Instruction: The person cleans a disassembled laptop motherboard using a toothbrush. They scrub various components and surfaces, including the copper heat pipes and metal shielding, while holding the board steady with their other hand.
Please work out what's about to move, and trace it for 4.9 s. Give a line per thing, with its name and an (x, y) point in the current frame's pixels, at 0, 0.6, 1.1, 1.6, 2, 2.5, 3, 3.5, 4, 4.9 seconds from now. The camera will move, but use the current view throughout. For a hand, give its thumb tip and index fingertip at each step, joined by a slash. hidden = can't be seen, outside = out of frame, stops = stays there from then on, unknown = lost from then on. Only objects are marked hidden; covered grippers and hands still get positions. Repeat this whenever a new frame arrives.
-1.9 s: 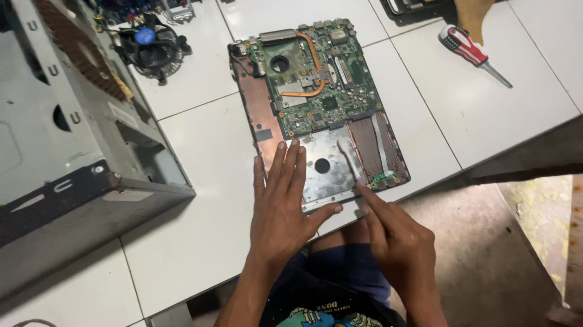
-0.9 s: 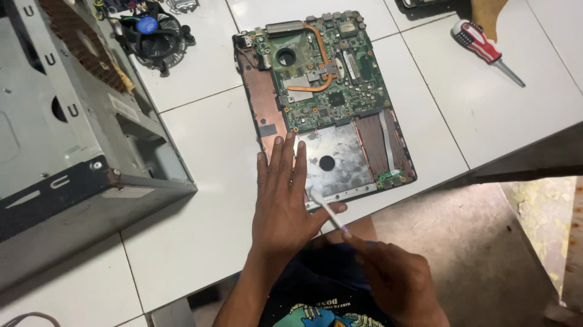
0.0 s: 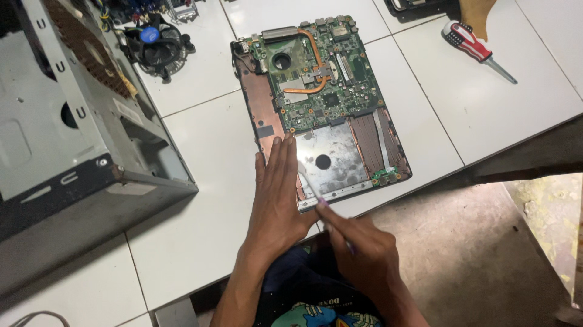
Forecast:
white and purple toothbrush: (322, 202) (304, 184) (296, 171) (378, 189) (363, 153) (360, 150) (376, 187) (421, 204) (408, 201) (381, 212)
left hand: (327, 201)/(294, 142) (301, 206)/(281, 134) (298, 193)/(277, 134) (312, 215)/(282, 134) (318, 215)/(284, 133) (316, 215)/(286, 133) (319, 213)/(289, 134) (318, 210)/(291, 137) (320, 210)/(292, 138) (292, 222)/(268, 149)
right hand: (334, 223)/(320, 207) (318, 217)/(297, 187) (313, 198)/(288, 171) (387, 224)/(382, 198) (369, 187)/(363, 152) (366, 187)/(358, 146) (389, 229)/(380, 192) (425, 244)/(428, 214) (413, 243)/(414, 214) (392, 230)/(386, 210)

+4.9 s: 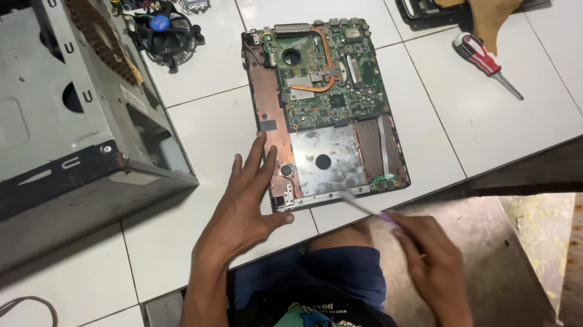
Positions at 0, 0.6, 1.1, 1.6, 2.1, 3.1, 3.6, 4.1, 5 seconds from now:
white and purple toothbrush: (383, 216) (314, 220) (334, 190) (329, 185) (332, 184) (413, 204) (436, 201) (430, 191) (444, 192)
right hand: (393, 235)/(388, 214) (336, 239)/(319, 215) (362, 204)/(351, 188) (356, 187)/(345, 178) (356, 183)/(354, 182) (433, 212)/(430, 203) (453, 213)/(450, 205) (448, 203)/(445, 195) (464, 211)/(467, 198)

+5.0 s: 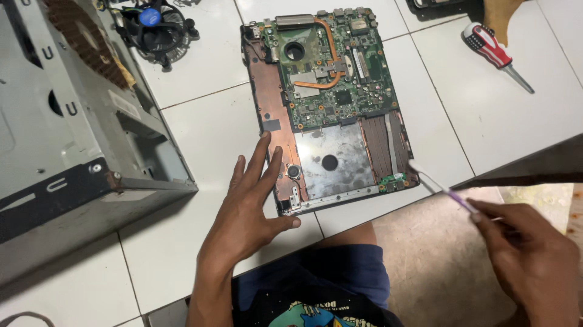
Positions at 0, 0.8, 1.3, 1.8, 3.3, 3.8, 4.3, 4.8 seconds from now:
white and purple toothbrush: (453, 195) (434, 151) (389, 192) (440, 170) (387, 185) (377, 173) (378, 167) (386, 158)
open laptop base with motherboard: (329, 110) (331, 112) (339, 105) (341, 104) (329, 118) (335, 125) (339, 126) (340, 125)
left hand: (300, 226)/(283, 149) (304, 226)/(284, 151) (389, 282)/(396, 217) (304, 189)/(291, 167) (271, 174)/(253, 128) (268, 176)/(258, 129) stops
right hand: (474, 215)/(476, 202) (450, 170)/(451, 160) (407, 209)/(404, 198) (452, 194)/(450, 177) (406, 210)/(403, 189) (405, 186)/(393, 168) (395, 177)/(389, 164) (422, 176)/(397, 155)

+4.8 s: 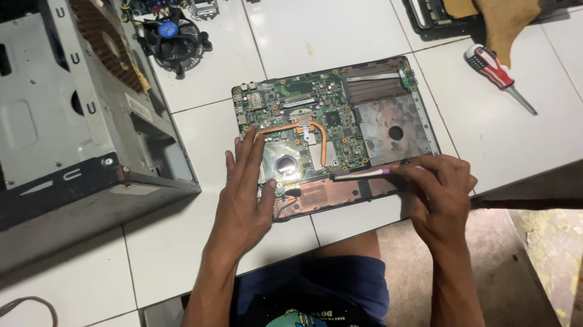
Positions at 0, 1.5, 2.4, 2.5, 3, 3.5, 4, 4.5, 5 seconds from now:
white and purple toothbrush: (383, 171) (322, 143) (357, 186) (353, 178) (384, 172) (367, 149) (364, 140) (372, 173) (351, 172)
left hand: (267, 182)/(262, 136) (271, 183)/(257, 133) (267, 181)/(254, 134) (268, 178)/(255, 134) (270, 189)/(269, 143) stops
right hand: (419, 190)/(394, 169) (346, 159)/(327, 144) (383, 204)/(364, 184) (383, 198)/(367, 177) (407, 202)/(395, 172) (377, 174)/(373, 151) (375, 165)/(369, 141) (391, 203)/(380, 175) (367, 202)/(353, 175)

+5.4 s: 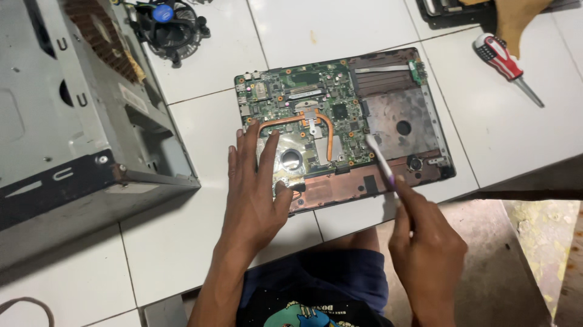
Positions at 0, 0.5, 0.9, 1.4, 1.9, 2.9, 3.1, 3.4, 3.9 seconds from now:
white and purple toothbrush: (391, 179) (361, 160) (352, 174) (351, 177) (376, 196) (356, 195) (359, 209) (354, 229) (395, 210)
open laptop base with motherboard: (343, 129) (346, 132) (345, 131) (342, 130) (345, 132) (346, 132) (344, 128) (341, 126) (350, 105)
left hand: (278, 188)/(276, 133) (281, 187)/(275, 135) (279, 188)/(278, 133) (279, 187)/(276, 134) (281, 187)/(277, 134) (282, 183)/(279, 156) (279, 177)/(280, 153) (279, 177)/(280, 149) (325, 204)/(323, 164)
right hand: (408, 205)/(398, 180) (364, 187)/(358, 163) (367, 197)/(356, 175) (367, 204)/(356, 178) (392, 224)/(382, 198) (371, 219)/(362, 194) (380, 232)/(365, 207) (376, 255)/(361, 224) (406, 232)/(403, 210)

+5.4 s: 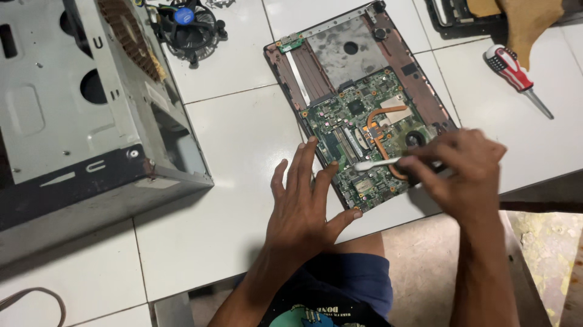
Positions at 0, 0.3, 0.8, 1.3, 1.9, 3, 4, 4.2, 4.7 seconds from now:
white and purple toothbrush: (403, 160) (398, 160) (376, 169) (400, 201) (353, 173) (350, 139) (335, 146) (347, 140) (344, 156)
right hand: (401, 164)/(414, 159) (396, 160)/(407, 162) (377, 173)/(387, 185) (399, 214)/(401, 198) (369, 208)/(358, 178) (365, 164)/(351, 142) (355, 171)/(338, 149) (362, 165)/(348, 143) (363, 182)/(349, 159)

